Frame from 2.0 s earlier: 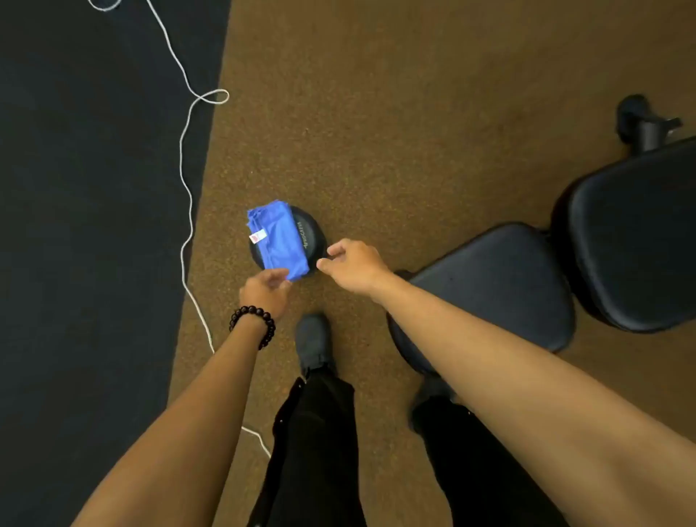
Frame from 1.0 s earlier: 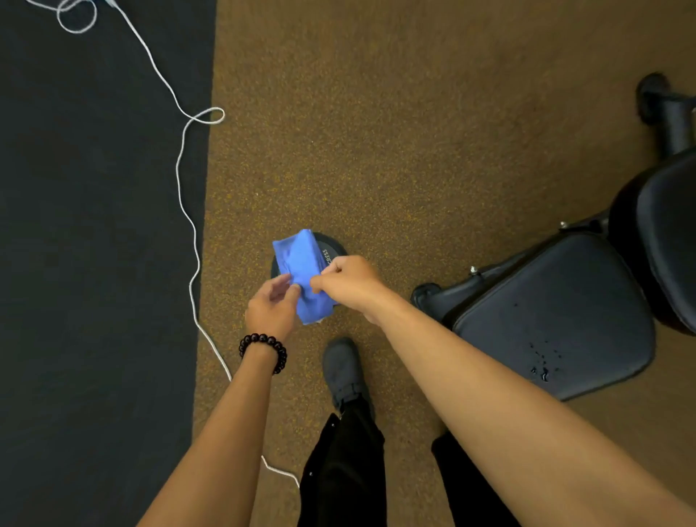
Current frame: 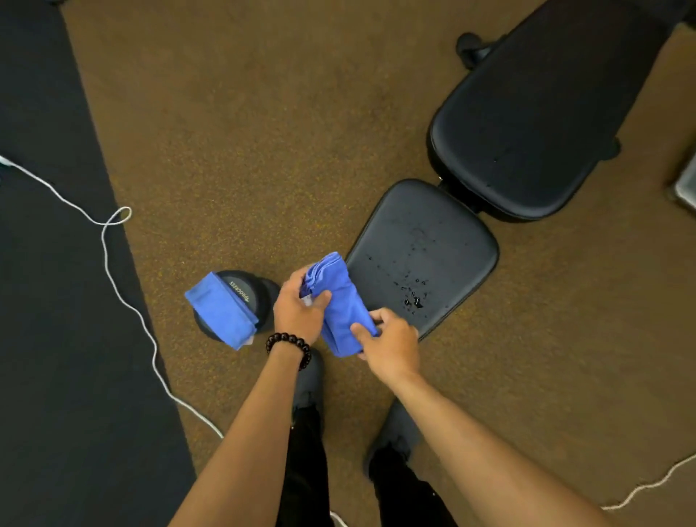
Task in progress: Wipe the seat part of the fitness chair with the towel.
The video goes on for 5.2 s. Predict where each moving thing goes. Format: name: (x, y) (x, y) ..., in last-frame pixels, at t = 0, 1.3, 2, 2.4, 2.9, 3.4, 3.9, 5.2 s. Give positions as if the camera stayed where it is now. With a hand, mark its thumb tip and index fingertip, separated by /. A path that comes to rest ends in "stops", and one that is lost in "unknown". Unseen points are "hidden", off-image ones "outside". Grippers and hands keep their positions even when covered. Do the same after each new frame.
blue towel: (339, 304) (400, 199) (351, 276) (390, 205) (380, 222) (350, 281) (406, 198) (408, 196)
left hand: (328, 297)/(314, 268) (409, 174)/(408, 176) (350, 280)/(340, 255) (394, 183)/(390, 183) (381, 200)/(375, 207) (335, 265)/(335, 269) (412, 171)/(407, 176) (431, 207)/(436, 177)
right hand: (351, 328)/(361, 329) (499, 271)/(487, 277) (501, 271)/(481, 273) stops

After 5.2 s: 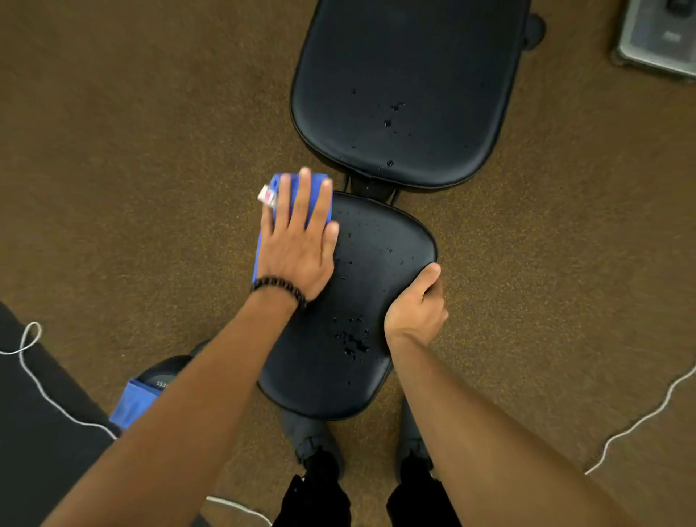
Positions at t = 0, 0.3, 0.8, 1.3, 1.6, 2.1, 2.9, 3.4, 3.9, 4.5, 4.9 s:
blue towel: (294, 223) (301, 216) (281, 341) (319, 204) (320, 225) (303, 358) (340, 228) (329, 361) (317, 346) (372, 241) (392, 257)
left hand: (329, 224)/(320, 183) (334, 202)/(334, 173) (305, 371)/(299, 328) (346, 212)/(348, 174) (343, 249)/(347, 207) (323, 392)/(326, 348) (365, 247)/(371, 208) (327, 343)/(331, 308) (271, 269)/(258, 247) (288, 269)/(257, 249) (288, 267)/(259, 249)
right hand: (443, 268)/(423, 267) (442, 268)/(423, 268) (443, 269)/(424, 267) (443, 269)/(423, 267) (443, 269)/(423, 268) (445, 271)/(425, 268) (444, 269)/(424, 267) (444, 272)/(439, 277) (297, 352)/(320, 310) (347, 228)/(386, 191) (389, 247)/(425, 218)

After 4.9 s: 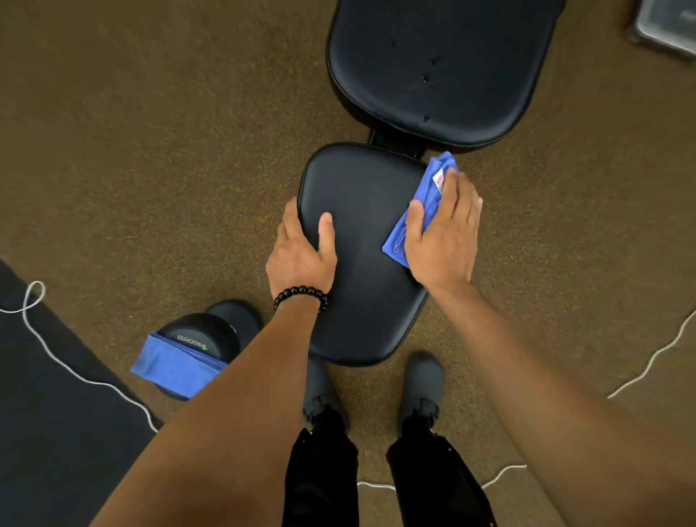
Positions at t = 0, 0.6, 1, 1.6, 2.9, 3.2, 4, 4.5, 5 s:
blue towel: (423, 212) (396, 315) (439, 203) (401, 173) (412, 186) (430, 260) (372, 359) (311, 347) (300, 324)
left hand: (324, 216)/(292, 199) (323, 217)/(290, 203) (322, 216)/(291, 201) (322, 216)/(288, 201) (320, 215)/(286, 206) (320, 215)/(288, 208) (331, 364)/(302, 364) (296, 328)/(273, 310) (307, 330)/(292, 308)
right hand: (423, 200)/(459, 174) (390, 300)/(433, 297) (456, 181)/(464, 182) (409, 148)/(417, 157) (415, 177)/(426, 149) (447, 252)/(444, 252) (362, 338)/(364, 352) (373, 337)/(412, 326) (412, 272)/(457, 258)

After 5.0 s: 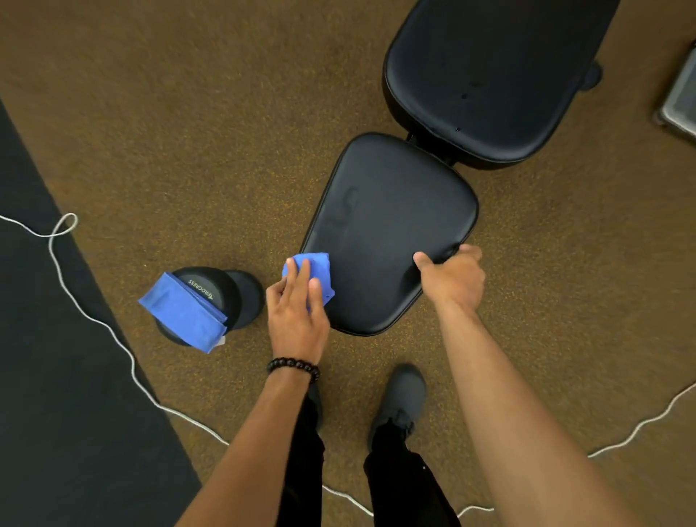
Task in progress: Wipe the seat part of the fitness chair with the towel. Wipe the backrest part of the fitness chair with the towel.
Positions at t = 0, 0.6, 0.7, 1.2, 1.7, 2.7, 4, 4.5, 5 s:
blue towel: (309, 279) (330, 233) (346, 195) (338, 214) (336, 210) (422, 256) (370, 149) (332, 309) (495, 338)
left hand: (314, 284)/(305, 264) (343, 213)/(310, 216) (365, 174)/(329, 177) (343, 207)/(321, 205) (331, 196)/(312, 206) (431, 296)/(470, 267) (370, 129)/(338, 143) (334, 295)/(308, 316) (508, 321)/(474, 335)
right hand: (419, 254)/(462, 253) (417, 255)/(462, 247) (417, 255)/(462, 247) (419, 255)/(464, 247) (416, 255)/(462, 246) (430, 318)/(455, 302) (457, 283)/(455, 279) (442, 268)/(446, 269) (503, 322)/(493, 321)

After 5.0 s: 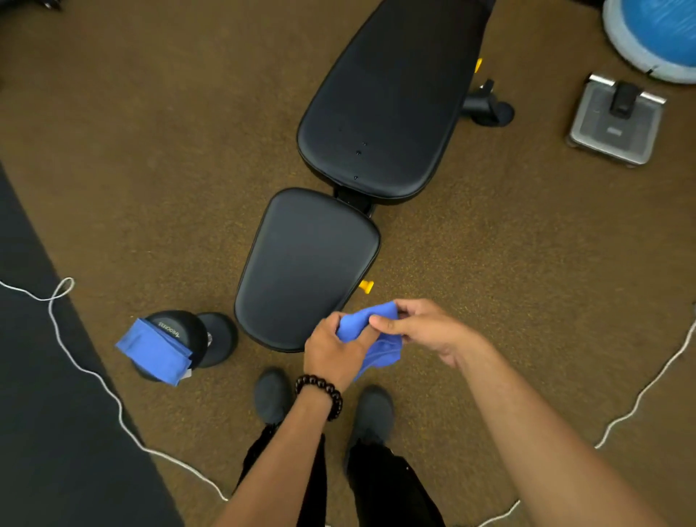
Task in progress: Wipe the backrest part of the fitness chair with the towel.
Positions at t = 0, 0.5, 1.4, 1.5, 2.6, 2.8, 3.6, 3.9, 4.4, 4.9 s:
blue towel: (370, 337) (403, 278) (386, 180) (382, 178) (317, 135) (316, 128) (395, 175) (387, 159) (319, 116) (357, 128)
left hand: (378, 322)/(356, 336) (403, 289)/(376, 273) (368, 182)/(353, 173) (357, 173)/(341, 164) (300, 106)/(300, 119) (301, 97)/(303, 113) (420, 169)/(399, 165) (401, 143)/(373, 135) (322, 86)/(304, 89) (371, 114)/(347, 101)
right hand: (370, 323)/(371, 324) (413, 244)/(420, 255) (411, 172)/(413, 163) (407, 178)/(413, 170) (396, 104)/(402, 78) (390, 95)/(392, 70) (405, 101)/(405, 98) (402, 90)/(402, 92) (402, 82)/(398, 77) (403, 82)/(399, 77)

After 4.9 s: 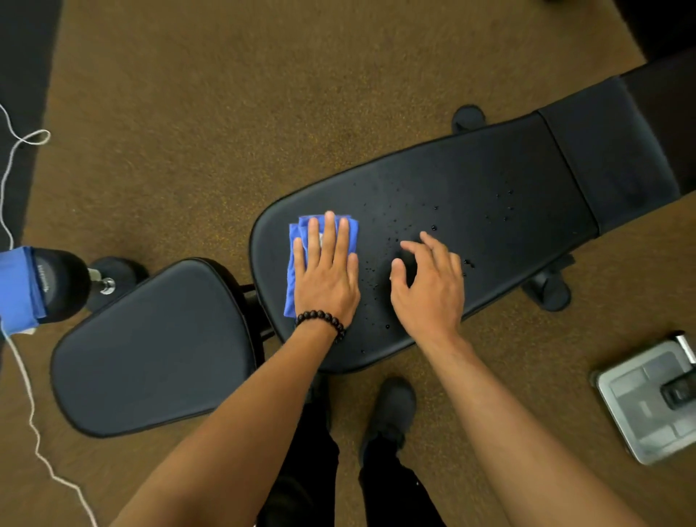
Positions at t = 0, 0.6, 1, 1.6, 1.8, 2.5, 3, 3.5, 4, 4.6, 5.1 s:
blue towel: (321, 261) (345, 303) (334, 195) (358, 298) (317, 228) (375, 322) (407, 204) (385, 285) (459, 209) (363, 235) (469, 268)
left hand: (349, 257)/(336, 222) (351, 306)/(364, 273) (350, 177)/(342, 153) (364, 306)/(386, 278) (338, 221)/(335, 189) (386, 331)/(401, 298) (436, 199)/(413, 167) (400, 292)/(406, 257) (497, 209)/(473, 173) (387, 240)/(382, 202) (496, 286)/(496, 245)
right hand: (400, 261)/(410, 245) (421, 294)/(440, 265) (433, 280)/(459, 254) (454, 274)/(478, 250) (460, 280)/(480, 256) (480, 288)/(498, 262) (506, 285)/(524, 263) (536, 285)/(554, 256) (538, 276)/(554, 251) (527, 265)/(543, 239) (533, 242)/(548, 217)

